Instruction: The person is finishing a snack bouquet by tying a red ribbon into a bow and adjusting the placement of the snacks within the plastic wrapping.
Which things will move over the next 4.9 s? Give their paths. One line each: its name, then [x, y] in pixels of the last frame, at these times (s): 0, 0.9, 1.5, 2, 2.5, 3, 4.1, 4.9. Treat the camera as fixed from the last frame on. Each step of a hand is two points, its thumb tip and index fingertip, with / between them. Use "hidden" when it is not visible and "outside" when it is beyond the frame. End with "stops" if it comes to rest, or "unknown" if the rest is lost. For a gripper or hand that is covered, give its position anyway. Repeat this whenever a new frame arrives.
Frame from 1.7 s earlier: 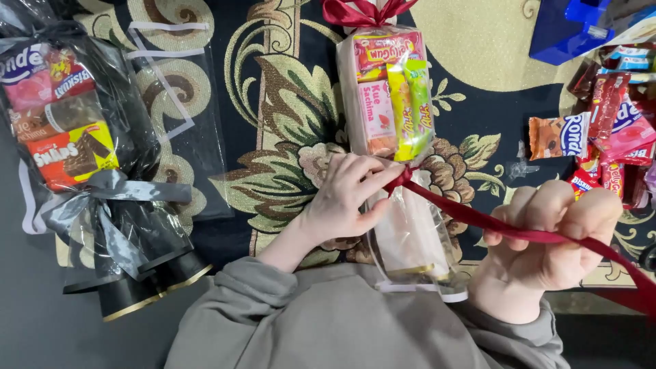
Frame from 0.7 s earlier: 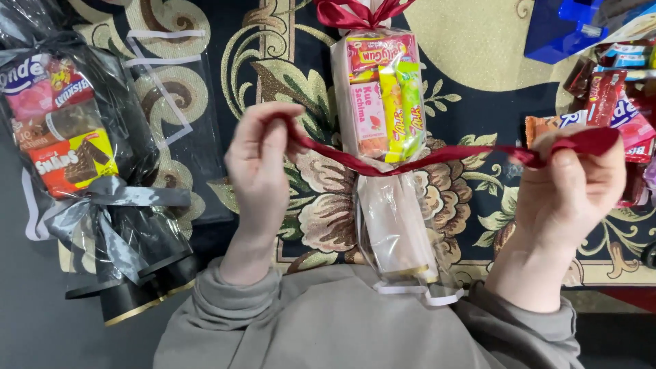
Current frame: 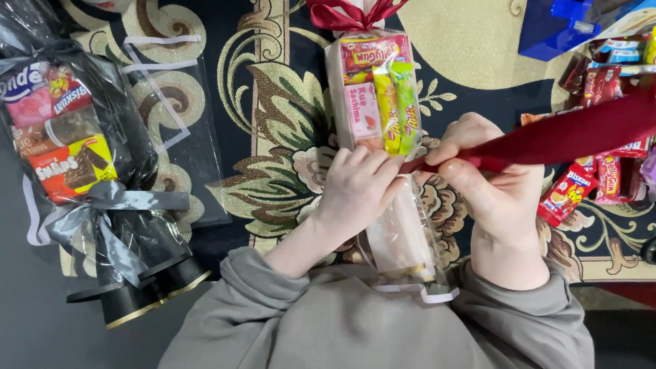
red satin ribbon: [410, 166] [387, 171] [370, 156] [357, 156] [359, 158] [362, 144] [364, 116] [362, 116]
pink wrapped snack bouquet: [379, 124] [377, 124] [368, 109] [365, 111] [363, 111] [368, 96] [367, 65] [370, 68]
left hand: [406, 173]/[399, 161] [363, 172]/[373, 172] [326, 150]/[340, 157] [303, 147]/[302, 148] [331, 144]/[326, 147] [343, 144]/[326, 130] [336, 115]/[340, 123] [327, 109]/[329, 125]
right hand: [444, 161]/[434, 156] [404, 175]/[413, 145] [395, 153]/[394, 153] [387, 159]/[384, 151] [385, 160]/[384, 153] [379, 149]/[384, 138] [388, 118]/[388, 113] [397, 118]/[397, 120]

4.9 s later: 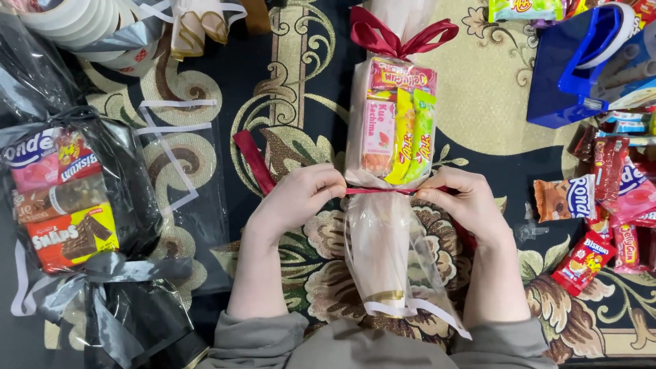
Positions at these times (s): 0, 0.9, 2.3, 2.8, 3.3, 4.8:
red satin ribbon: [379, 191] [408, 196] [408, 196] [409, 200] [406, 197] [411, 208]
left hand: [345, 184]/[346, 199] [401, 198]/[410, 196] [413, 203]/[419, 185] [408, 201]/[416, 198] [398, 186]/[407, 191] [413, 210]/[423, 209]

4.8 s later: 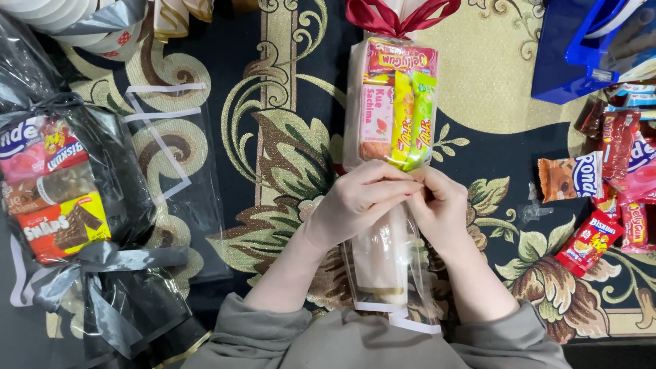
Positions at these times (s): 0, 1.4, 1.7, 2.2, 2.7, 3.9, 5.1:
red satin ribbon: [407, 189] [399, 183] [400, 184] [400, 184] [399, 183] [400, 183] [425, 193]
left hand: [408, 191]/[419, 189] [355, 174]/[358, 181] [361, 186]/[367, 187] [370, 208]/[368, 212] [363, 195]/[360, 193] [346, 174]/[341, 183] [420, 193]/[424, 193]
right hand: [408, 179]/[405, 186] [439, 188]/[444, 177] [434, 196]/[432, 185] [429, 197]/[429, 187] [428, 189]/[427, 185] [444, 180]/[445, 177] [427, 193]/[432, 168]

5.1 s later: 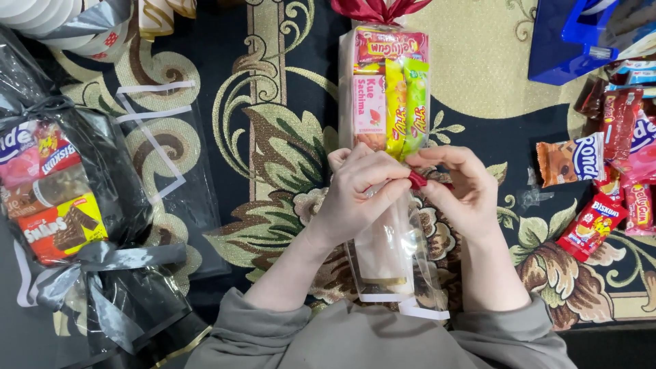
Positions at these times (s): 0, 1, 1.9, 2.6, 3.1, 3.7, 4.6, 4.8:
red satin ribbon: [415, 180] [402, 187] [398, 169] [399, 176] [403, 171] [402, 175] [415, 181] [413, 182]
left hand: [410, 180]/[413, 181] [394, 178]/[392, 185] [381, 165]/[391, 160] [397, 170]/[392, 165] [381, 161]/[382, 159] [395, 181]/[396, 179] [405, 175]/[414, 174] [401, 173]/[409, 174]
right hand: [419, 181]/[423, 155] [409, 188]/[414, 189] [451, 147]/[448, 134] [399, 184]/[407, 186] [412, 176]/[414, 173] [405, 184]/[407, 182] [412, 186]/[415, 182] [411, 183]/[413, 179]

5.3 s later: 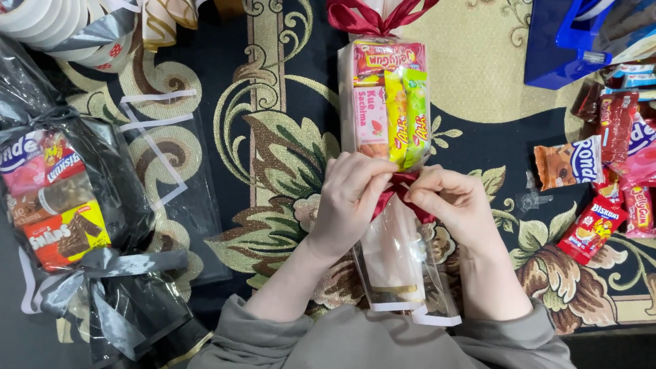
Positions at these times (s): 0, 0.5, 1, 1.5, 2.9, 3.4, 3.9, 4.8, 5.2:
left hand: [384, 172]/[397, 172] [397, 228]/[384, 219] [398, 189]/[405, 192] [397, 181]/[399, 196] [384, 178]/[390, 172] [363, 191]/[368, 196] [352, 185]/[356, 197] [365, 185]/[368, 185] [368, 195]/[370, 189]
right hand: [410, 194]/[409, 203] [406, 199]/[404, 192] [401, 193]/[400, 181] [407, 193]/[405, 183] [436, 183]/[439, 178] [438, 173]/[439, 179] [431, 184]/[442, 195] [435, 161]/[441, 143] [429, 180]/[452, 131]

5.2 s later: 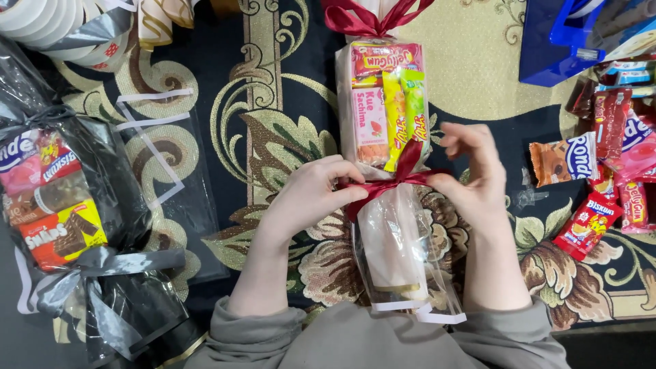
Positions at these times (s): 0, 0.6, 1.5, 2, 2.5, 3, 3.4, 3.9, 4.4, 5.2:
red satin ribbon: [398, 179] [391, 180] [397, 184] [387, 201] [395, 200] stops
pink wrapped snack bouquet: [383, 129] [383, 129] [386, 125] [386, 144] stops
left hand: [364, 192]/[367, 186] [358, 181]/[365, 178] [355, 161]/[357, 168] [371, 169]/[371, 172] [383, 186]/[375, 181] [343, 205]/[349, 207] [350, 214]/[358, 207] [352, 197]/[355, 210] [346, 191]/[352, 201] [358, 218]/[363, 194]
right hand: [425, 176]/[447, 127] [396, 174]/[401, 164] [420, 207]/[424, 216] [402, 263]/[409, 264] [440, 206]/[438, 188] [437, 198]/[431, 189] [433, 186]/[420, 193] [416, 210]/[414, 216] [422, 209]/[413, 214] [440, 180]/[440, 189]

